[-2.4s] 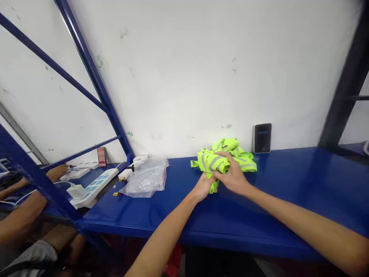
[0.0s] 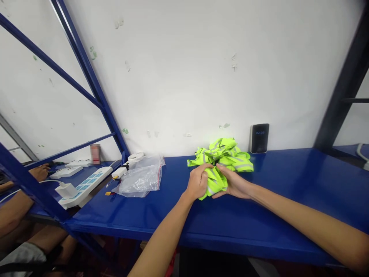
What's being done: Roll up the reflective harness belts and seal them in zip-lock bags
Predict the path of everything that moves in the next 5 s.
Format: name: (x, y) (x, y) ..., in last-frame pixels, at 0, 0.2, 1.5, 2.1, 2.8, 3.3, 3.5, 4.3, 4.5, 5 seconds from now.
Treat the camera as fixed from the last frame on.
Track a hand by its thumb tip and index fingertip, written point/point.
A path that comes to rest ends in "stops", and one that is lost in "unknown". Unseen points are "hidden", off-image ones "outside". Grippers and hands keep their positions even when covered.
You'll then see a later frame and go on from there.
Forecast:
neon reflective harness belt: (214, 182) (213, 187) (202, 190) (203, 191) (216, 180) (222, 166) (222, 167) (219, 175) (219, 175) (221, 172)
clear zip-lock bag: (142, 179) (142, 179) (142, 179) (142, 179) (149, 176) (189, 170) (188, 168) (188, 172) (188, 172) (193, 173)
left hand: (209, 172)/(215, 164) (205, 174)/(213, 175) (193, 162)/(204, 162) (184, 155)/(197, 157) (167, 186)/(163, 158) (215, 182)/(208, 155) (213, 179)/(208, 157) (214, 188)/(214, 164) (218, 190)/(215, 161) (224, 194)/(214, 158)
right hand: (216, 166)/(207, 169) (210, 177)/(205, 171) (197, 191)/(203, 180) (202, 193)/(206, 181) (215, 178)/(222, 168) (222, 164)/(230, 156) (221, 166)/(229, 159) (216, 176)/(219, 166) (216, 175)/(219, 165) (218, 170)/(222, 160)

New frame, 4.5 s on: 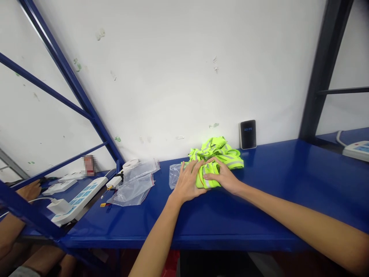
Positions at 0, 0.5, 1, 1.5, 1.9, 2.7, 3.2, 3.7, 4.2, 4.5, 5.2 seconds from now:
neon reflective harness belt: (208, 175) (210, 173) (206, 175) (210, 180) (217, 194) (206, 182) (200, 179) (197, 178) (200, 180) (201, 184) (189, 187)
clear zip-lock bag: (179, 175) (183, 176) (184, 179) (185, 175) (199, 187) (194, 177) (192, 177) (192, 177) (194, 178) (196, 183) (187, 184)
left hand: (210, 190)/(204, 162) (215, 194)/(203, 159) (214, 190)/(202, 162) (213, 192)/(206, 166) (219, 208)/(215, 175) (209, 190)/(207, 171) (216, 189)/(215, 175) (215, 188)/(214, 171) (201, 183)/(202, 164) (212, 191)/(208, 173) (203, 176)/(195, 172)
right hand: (205, 176)/(208, 165) (207, 171)/(210, 161) (203, 176)/(204, 168) (212, 175)/(200, 163) (220, 196)/(207, 180) (211, 179)/(202, 174) (207, 177)/(207, 174) (207, 176)/(208, 177) (206, 178)/(207, 175) (207, 180)/(210, 179) (201, 188)/(203, 183)

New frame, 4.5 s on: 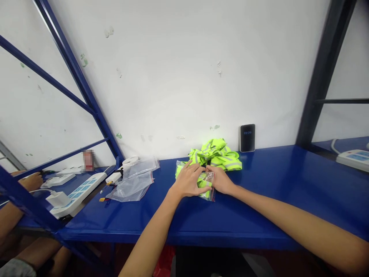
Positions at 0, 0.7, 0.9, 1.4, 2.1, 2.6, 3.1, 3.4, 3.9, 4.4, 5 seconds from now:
neon reflective harness belt: (201, 182) (188, 185) (187, 185) (189, 183) (188, 184) (189, 183) (189, 184) (189, 183) (190, 183) (192, 185) (190, 181)
clear zip-lock bag: (196, 181) (187, 182) (186, 182) (188, 181) (188, 182) (189, 181) (188, 182) (188, 181) (190, 182) (191, 184) (189, 180)
left hand: (211, 189)/(208, 172) (202, 176)/(195, 171) (201, 173)/(198, 170) (198, 170)/(198, 172) (198, 167)/(198, 170) (194, 162)/(196, 167) (196, 163)/(198, 166) (198, 167)/(199, 168) (200, 170)/(200, 173) (201, 170)/(203, 172) (197, 164)/(197, 169)
right hand: (206, 179)/(210, 178) (200, 186)/(202, 182) (200, 185)/(202, 182) (202, 179)/(202, 177) (201, 176)/(202, 180) (201, 177)/(201, 179) (201, 174)/(202, 176) (200, 173)/(202, 176) (201, 174)/(202, 178) (201, 173)/(202, 177) (204, 175)/(205, 178)

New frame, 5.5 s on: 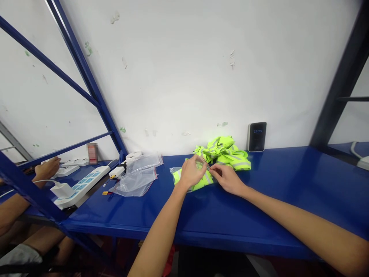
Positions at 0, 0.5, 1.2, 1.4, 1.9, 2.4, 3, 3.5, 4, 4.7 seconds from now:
neon reflective harness belt: (195, 179) (194, 181) (193, 181) (193, 180) (191, 180) (190, 181) (193, 182) (182, 149) (176, 154) (176, 154)
clear zip-lock bag: (194, 178) (193, 179) (192, 179) (192, 178) (190, 179) (189, 180) (191, 179) (182, 147) (177, 153) (177, 153)
clear zip-lock bag: (137, 182) (137, 182) (137, 182) (137, 182) (137, 182) (137, 182) (137, 182) (137, 182) (140, 181) (171, 180)
neon reflective harness belt with black buckle: (212, 150) (212, 150) (212, 150) (212, 150) (212, 150) (212, 150) (212, 150) (212, 150) (212, 150) (204, 155)
left hand: (205, 164)/(204, 163) (206, 169)/(206, 161) (204, 168)/(205, 157) (203, 167)/(203, 156) (201, 167)/(201, 158) (202, 165)/(201, 156) (203, 161)/(203, 156) (157, 153)/(160, 151) (155, 165)/(154, 160) (188, 191)/(190, 172)
right hand: (210, 171)/(210, 174) (210, 170)/(209, 174) (209, 174)/(210, 178) (208, 173)/(210, 176) (208, 176)/(210, 178) (209, 174)/(209, 175) (205, 169)/(208, 175) (194, 140)/(192, 145) (191, 145)/(192, 143) (208, 152)/(203, 149)

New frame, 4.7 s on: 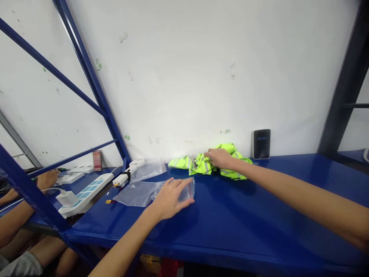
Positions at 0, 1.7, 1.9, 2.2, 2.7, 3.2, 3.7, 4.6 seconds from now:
neon reflective harness belt with black buckle: (208, 163) (214, 166) (217, 165) (218, 167) (223, 148) (207, 146) (224, 133) (221, 179)
right hand: (211, 160)/(206, 157) (213, 185)/(202, 162) (214, 188)/(208, 157) (216, 168)/(210, 152) (221, 146)/(226, 140) (224, 135)/(222, 124) (216, 121)/(208, 96) (223, 153)/(215, 149)

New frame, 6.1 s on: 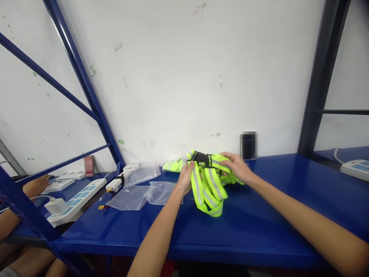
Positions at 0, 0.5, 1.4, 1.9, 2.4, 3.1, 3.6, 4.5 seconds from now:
neon reflective harness belt with black buckle: (206, 182) (208, 183) (204, 164) (198, 154) (215, 189) (220, 191) (225, 194) (218, 190)
left hand: (195, 161)/(198, 167) (193, 162)/(198, 172) (189, 135)/(194, 145) (184, 117)/(181, 109) unknown
right hand: (220, 162)/(215, 160) (220, 164)/(216, 153) (205, 149)/(204, 148) (201, 119)/(198, 115) (210, 158)/(206, 150) (214, 158)/(206, 150) (213, 159)/(211, 150) (213, 164)/(208, 154)

